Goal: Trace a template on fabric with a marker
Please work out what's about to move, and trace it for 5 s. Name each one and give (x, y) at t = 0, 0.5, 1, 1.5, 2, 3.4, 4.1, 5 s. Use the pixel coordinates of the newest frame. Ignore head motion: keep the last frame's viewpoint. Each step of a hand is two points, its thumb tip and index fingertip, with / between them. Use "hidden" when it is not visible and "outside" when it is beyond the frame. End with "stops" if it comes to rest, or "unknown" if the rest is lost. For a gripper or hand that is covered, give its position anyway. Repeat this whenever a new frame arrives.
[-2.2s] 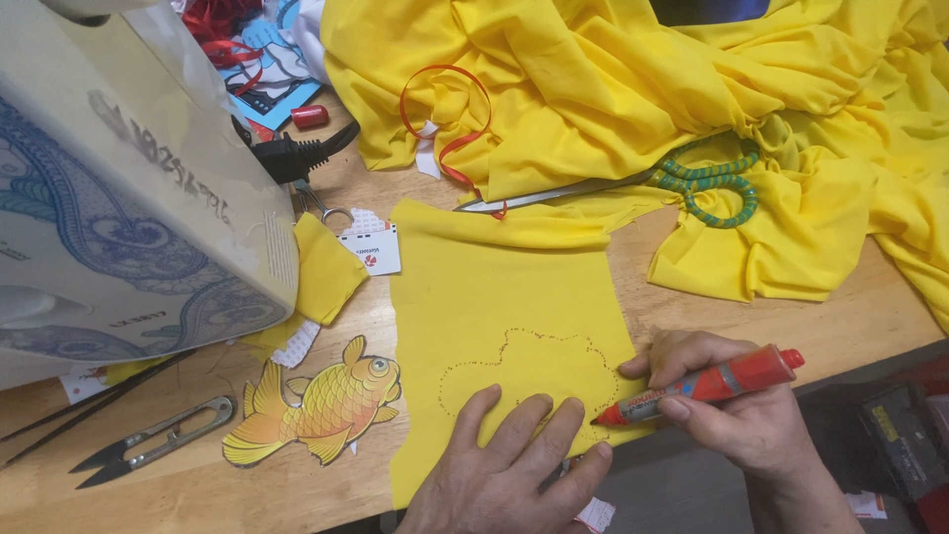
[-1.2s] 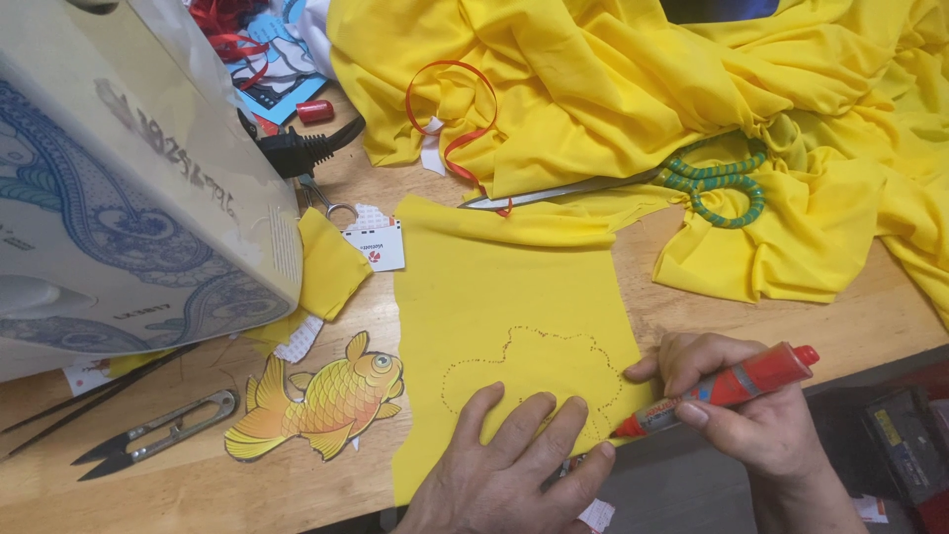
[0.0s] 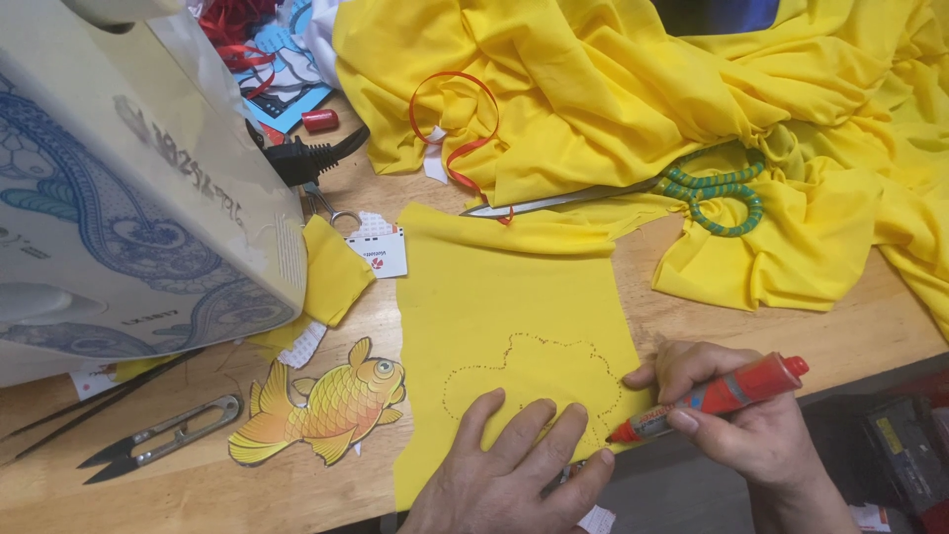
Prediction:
left hand: (595, 478)/(605, 455) (601, 488)/(605, 459) (604, 497)/(605, 458) (603, 494)/(606, 456) (600, 490)/(605, 460) (601, 478)/(608, 464) (598, 482)/(608, 464) (599, 488)/(608, 467)

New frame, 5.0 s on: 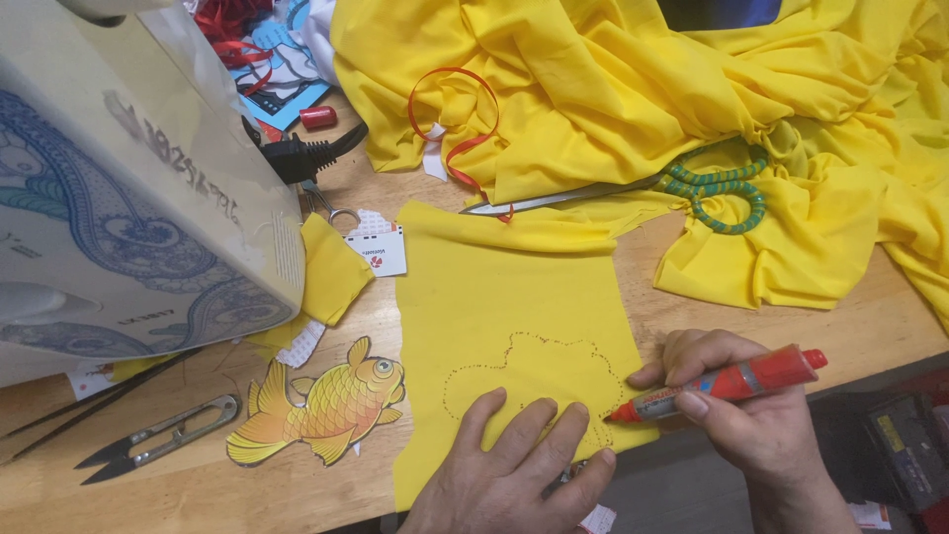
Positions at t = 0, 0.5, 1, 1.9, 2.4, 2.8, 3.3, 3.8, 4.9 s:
red marker: (716, 387) (721, 389) (738, 369) (770, 387) (770, 414) (784, 434) (786, 436) (786, 438) (784, 413)
left hand: (596, 478)/(605, 457) (603, 468)/(612, 463) (593, 494)/(602, 478) (600, 529)/(581, 442) (625, 520)/(603, 424) (616, 477)/(598, 401) (576, 414)/(580, 365) (533, 477)/(514, 421) (459, 509)/(461, 472)
right hand: (680, 394)/(676, 385) (686, 397)/(681, 386) (717, 375)/(707, 364) (741, 377)/(745, 362) (736, 392)/(754, 391) (749, 411)/(766, 410) (750, 415)/(765, 416) (759, 418)/(772, 418) (761, 396)/(774, 391)

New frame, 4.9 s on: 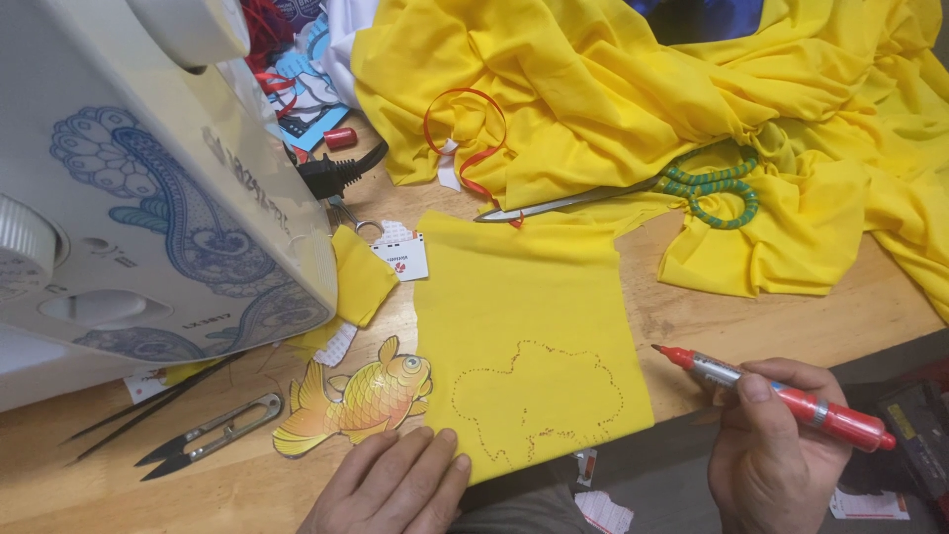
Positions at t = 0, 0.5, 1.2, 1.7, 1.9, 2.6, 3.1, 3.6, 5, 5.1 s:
red marker: (773, 395) (772, 386) (778, 385) (795, 386) (779, 394) (733, 392) (787, 351) (778, 284) (767, 238) (760, 234)
yellow fabric piece with dotted outline: (528, 344) (528, 344) (538, 355) (550, 352) (550, 352) (565, 340) (570, 355) (605, 355) (641, 352) (632, 353)
left hand: (464, 498)/(465, 462) (499, 492)/(492, 442) (554, 320)/(588, 298) (558, 317)/(565, 270) (557, 315)/(558, 268) (557, 321)/(548, 257) (565, 478)/(568, 456) (530, 390)/(532, 315) (542, 394)/(508, 410) (527, 439)/(496, 439)
right hand: (750, 379)/(763, 375) (749, 368)/(759, 362) (758, 367)/(767, 365) (783, 372)/(785, 370) (775, 392)/(769, 380) (726, 387)/(713, 384) (794, 340)/(789, 356) (766, 269)/(778, 276) (753, 228)/(757, 219) (748, 226)/(752, 215)

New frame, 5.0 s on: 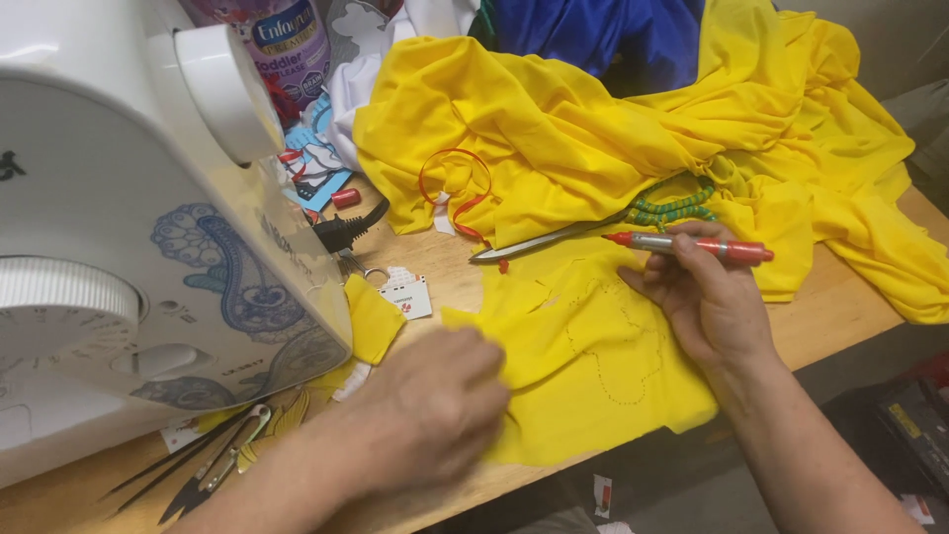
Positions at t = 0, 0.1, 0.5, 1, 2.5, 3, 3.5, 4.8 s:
red marker: (690, 246) (684, 243) (655, 244) (699, 301) (619, 312) (628, 305) (621, 312) (625, 314)
yellow fabric piece with dotted outline: (578, 353) (578, 357) (589, 378) (557, 372) (530, 426) stops
goldfish paper template: (378, 436) (378, 436) (378, 436) (378, 436) (378, 436) (322, 524) outside outside
left hand: (498, 399)/(467, 415) (491, 444)/(463, 447) (557, 436)/(560, 412) (516, 467)/(519, 420) (514, 497)/(478, 391) outside/(322, 494) outside outside
right hand: (676, 239)/(680, 231) (672, 237)/(676, 228) (649, 238)/(647, 233) (690, 289)/(703, 291) (613, 310)/(614, 305) (627, 298)/(649, 305) (622, 306)/(632, 301) (622, 307)/(624, 306)

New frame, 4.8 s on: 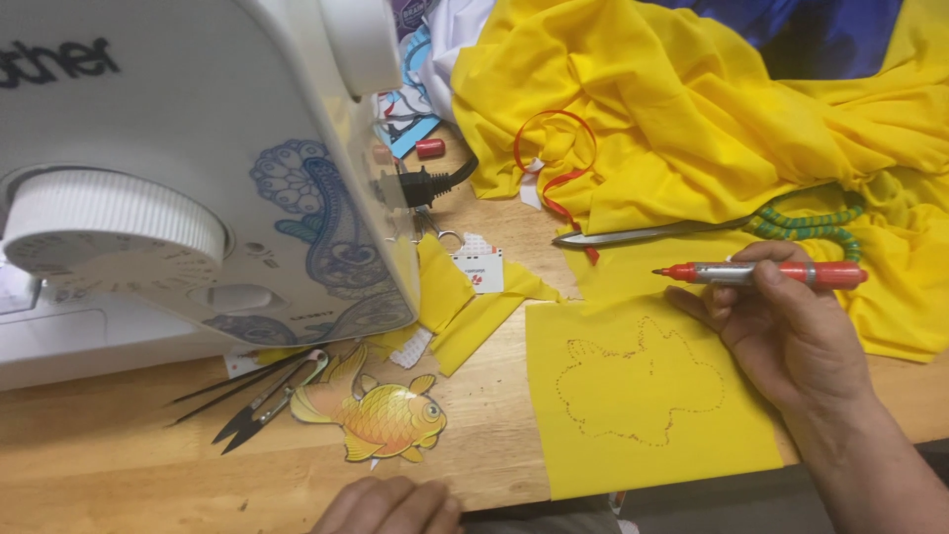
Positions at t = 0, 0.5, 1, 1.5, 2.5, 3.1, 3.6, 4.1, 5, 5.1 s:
red marker: (761, 274) (767, 273) (760, 272) (752, 277) (747, 281) (745, 281) (745, 281) (758, 279) (718, 288) (667, 305)
yellow fabric piece with dotted outline: (644, 378) (644, 378) (644, 378) (644, 378) (644, 378) (644, 378) (644, 378) (644, 378) (641, 410) (635, 405)
goldfish paper template: (380, 417) (402, 440) (424, 485) (651, 431) (668, 387) (676, 387) (550, 413) (444, 434) (444, 434) (418, 432)
left hand: (467, 525)/(458, 498) (421, 533)/(416, 490) outside/(415, 500) (649, 463)/(635, 493) (694, 436)/(667, 477) (702, 451)/(666, 484) unknown
right hand: (762, 266)/(761, 266) (766, 265)/(770, 269) (760, 265)/(771, 259) (750, 270)/(752, 267) (749, 274)/(744, 274) (745, 272)/(747, 274) (744, 272)/(747, 272) (755, 269)/(774, 268) (694, 310)/(680, 286) (645, 332)/(622, 316)

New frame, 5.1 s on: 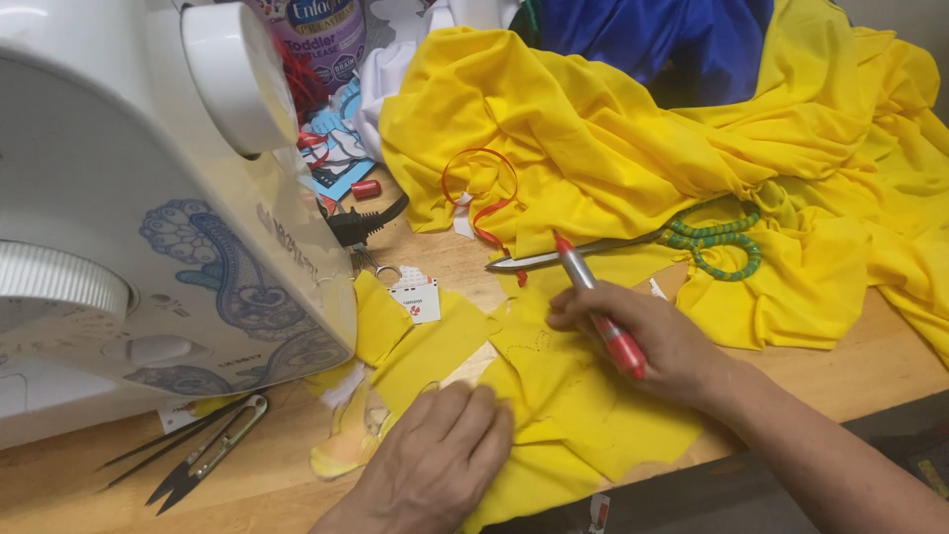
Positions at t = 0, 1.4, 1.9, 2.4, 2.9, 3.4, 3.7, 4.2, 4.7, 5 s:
red marker: (599, 304) (659, 338) (714, 336) (685, 311) (669, 317) (677, 307) (682, 308) (697, 282) (693, 322) (668, 306)
goldfish paper template: (371, 439) (434, 340) (449, 281) (463, 281) stops
left hand: (494, 433)/(504, 405) (522, 406)/(521, 412) (482, 353)/(530, 323) (543, 497)/(535, 391) (457, 345)/(467, 341) (480, 365)/(504, 352) (497, 406)/(503, 351) (502, 458)/(485, 354) (449, 374)/(459, 350) (464, 322)/(457, 338)
right hand: (584, 331)/(562, 318) (623, 367)/(609, 344) (672, 362)/(675, 327) (646, 336)/(656, 308) (632, 347)/(637, 310) (641, 332)/(647, 304) (634, 336)/(651, 309) (673, 313)/(665, 281) (652, 350)/(659, 318) (631, 335)/(627, 306)

